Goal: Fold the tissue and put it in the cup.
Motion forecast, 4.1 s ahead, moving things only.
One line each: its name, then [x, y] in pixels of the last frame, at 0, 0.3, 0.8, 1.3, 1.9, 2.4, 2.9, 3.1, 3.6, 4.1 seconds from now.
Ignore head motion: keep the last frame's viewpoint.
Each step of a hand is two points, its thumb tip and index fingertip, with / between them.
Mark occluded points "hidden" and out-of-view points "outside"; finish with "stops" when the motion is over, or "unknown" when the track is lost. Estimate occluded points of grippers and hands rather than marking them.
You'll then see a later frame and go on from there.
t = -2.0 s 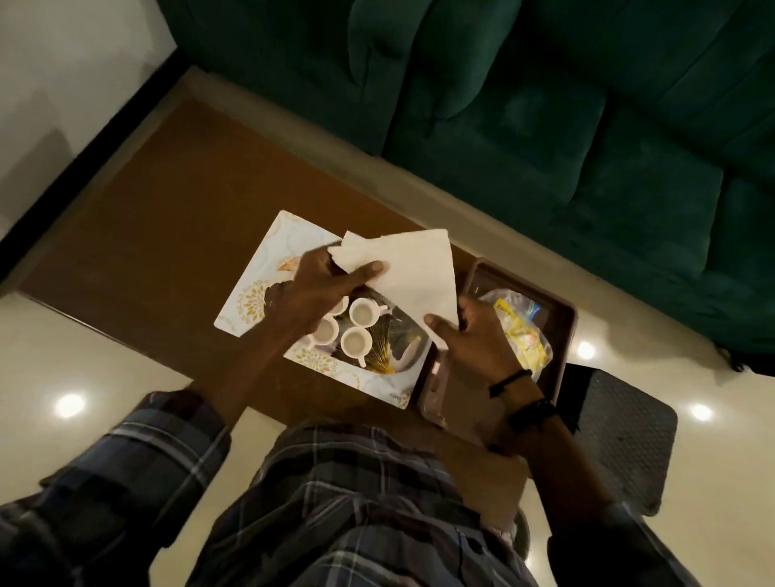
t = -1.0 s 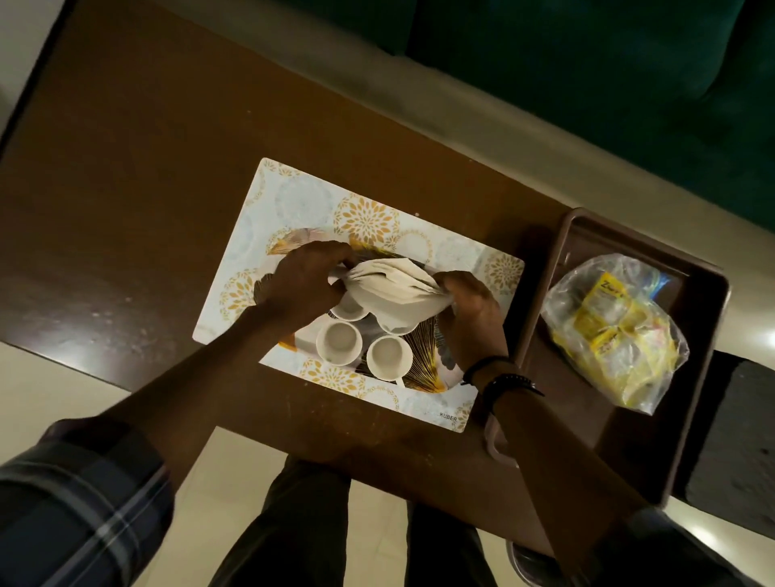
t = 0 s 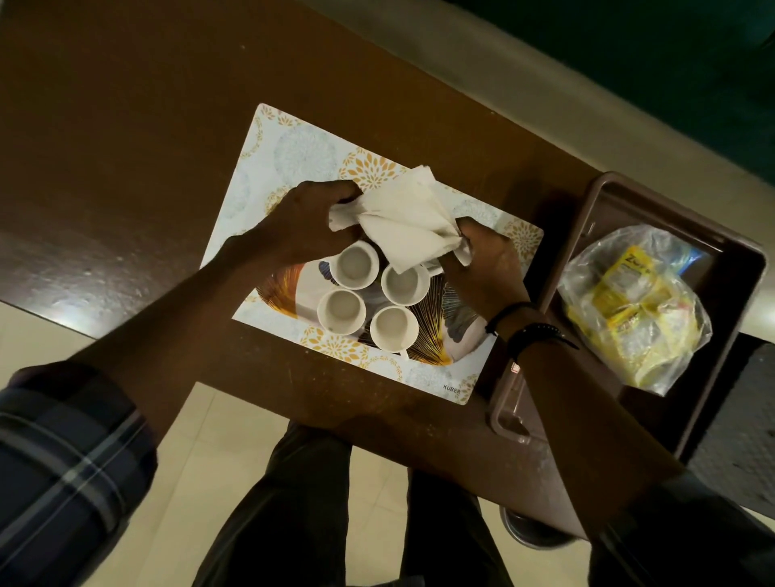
stack of white tissues: [406, 218] [412, 190] [412, 200] [405, 230] [398, 270] [387, 260] [378, 266] [370, 271] [391, 233] [390, 171]
left hand: [368, 232]/[362, 213] [384, 204]/[370, 203] [376, 217]/[375, 205] [367, 186]/[407, 201] [372, 219]/[394, 213] [328, 211]/[385, 220] [318, 220]/[371, 230] [311, 224]/[371, 237] [346, 216]/[349, 199] [352, 218]/[333, 175]
right hand: [440, 245]/[447, 242] [425, 223]/[431, 219] [436, 236]/[433, 236] [397, 289]/[394, 262] [441, 201]/[450, 218] [373, 337]/[396, 314] [391, 335]/[393, 322] [372, 346]/[378, 334] [410, 305]/[415, 289] [411, 238]/[435, 221]

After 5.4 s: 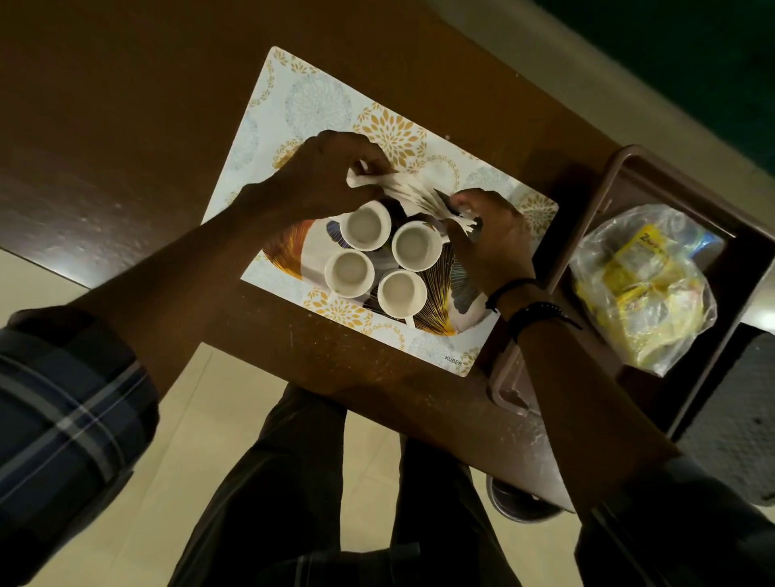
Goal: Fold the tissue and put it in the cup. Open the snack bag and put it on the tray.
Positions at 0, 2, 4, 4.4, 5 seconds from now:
clear zip bag with blue seal: [644, 286] outside outside outside [661, 318]
yellow ZOFF snack packet: [637, 274] hidden hidden hidden outside
left hand: [382, 190]/[388, 172] outside unknown
right hand: [450, 223]/[451, 202] outside unknown

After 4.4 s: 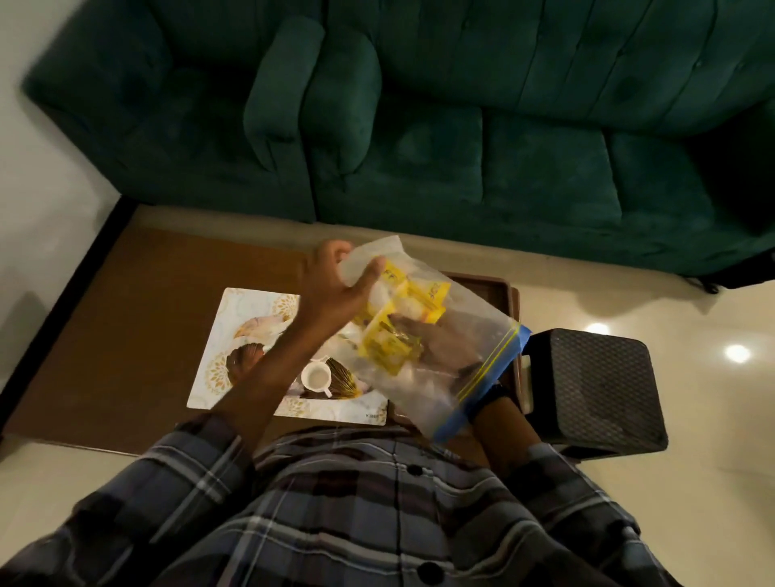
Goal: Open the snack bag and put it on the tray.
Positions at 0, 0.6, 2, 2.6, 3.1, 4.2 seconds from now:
clear zip bag with blue seal: [430, 336] [370, 308] [361, 341] [398, 288] [392, 305] [392, 332]
yellow ZOFF snack packet: hidden [402, 320] [438, 354] [431, 362] stops
yellow ZOFF snack packet: hidden [441, 324] [469, 368] [465, 379] stops
left hand: [379, 265]/[352, 258] [285, 270]/[291, 284] [326, 344]/[318, 330] [298, 302]/[309, 310] [332, 293]/[340, 301] [376, 352]/[365, 298]

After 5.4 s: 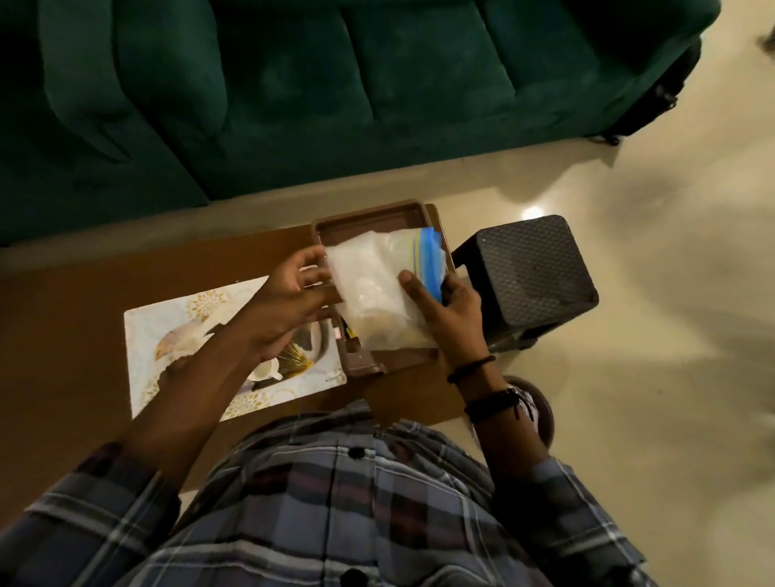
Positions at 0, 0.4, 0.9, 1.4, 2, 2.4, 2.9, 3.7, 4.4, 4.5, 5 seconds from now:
clear zip bag with blue seal: [385, 288] [427, 311] [528, 375] [514, 417] [500, 378] [500, 378] [500, 378] hidden hidden hidden hidden
yellow ZOFF snack packet: [367, 306] [367, 306] [367, 306] [367, 306] [367, 306] [367, 306] [363, 294] [276, 320] [192, 374] [187, 372] [169, 378]
yellow ZOFF snack packet: [406, 309] [406, 309] [406, 309] [406, 309] [406, 309] [406, 309] [409, 299] [358, 303] [303, 328] [303, 325] [309, 328]
left hand: [348, 289]/[347, 258] [411, 308]/[401, 294] [451, 355]/[432, 343] [453, 395]/[448, 386] [440, 368]/[434, 360] [398, 344]/[388, 327] [394, 317]/[396, 310] [265, 334]/[244, 313] [169, 398]/[176, 381] [170, 394]/[174, 373] [150, 387]/[155, 385]
right hand: [409, 281]/[417, 279] [451, 309]/[450, 304] [528, 402]/[542, 406] [520, 421]/[523, 429] [504, 358]/[515, 356] [424, 323]/[423, 315] [415, 329]/[412, 312] [362, 287]/[367, 289] [301, 320]/[316, 293] [302, 322]/[318, 289] [187, 372]/[201, 347]

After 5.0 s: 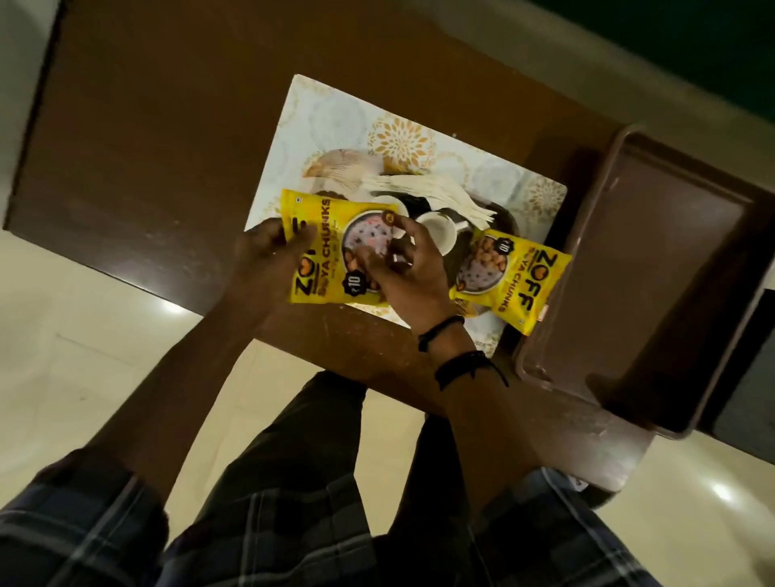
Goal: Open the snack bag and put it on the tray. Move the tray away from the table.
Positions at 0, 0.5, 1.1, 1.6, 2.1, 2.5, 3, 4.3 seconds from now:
yellow ZOFF snack packet: [339, 248] [304, 220] [318, 213] [345, 254] stops
brown plastic tray: [651, 281] [651, 281] [651, 281] [651, 281] [651, 281] [651, 281] [651, 281] outside
left hand: [307, 236]/[313, 237] [280, 204]/[284, 212] [338, 240]/[291, 177] [540, 192]/[521, 51] unknown
right hand: [364, 255]/[391, 223] [385, 250]/[405, 238] [414, 274]/[458, 240] [591, 174]/[740, 10] unknown

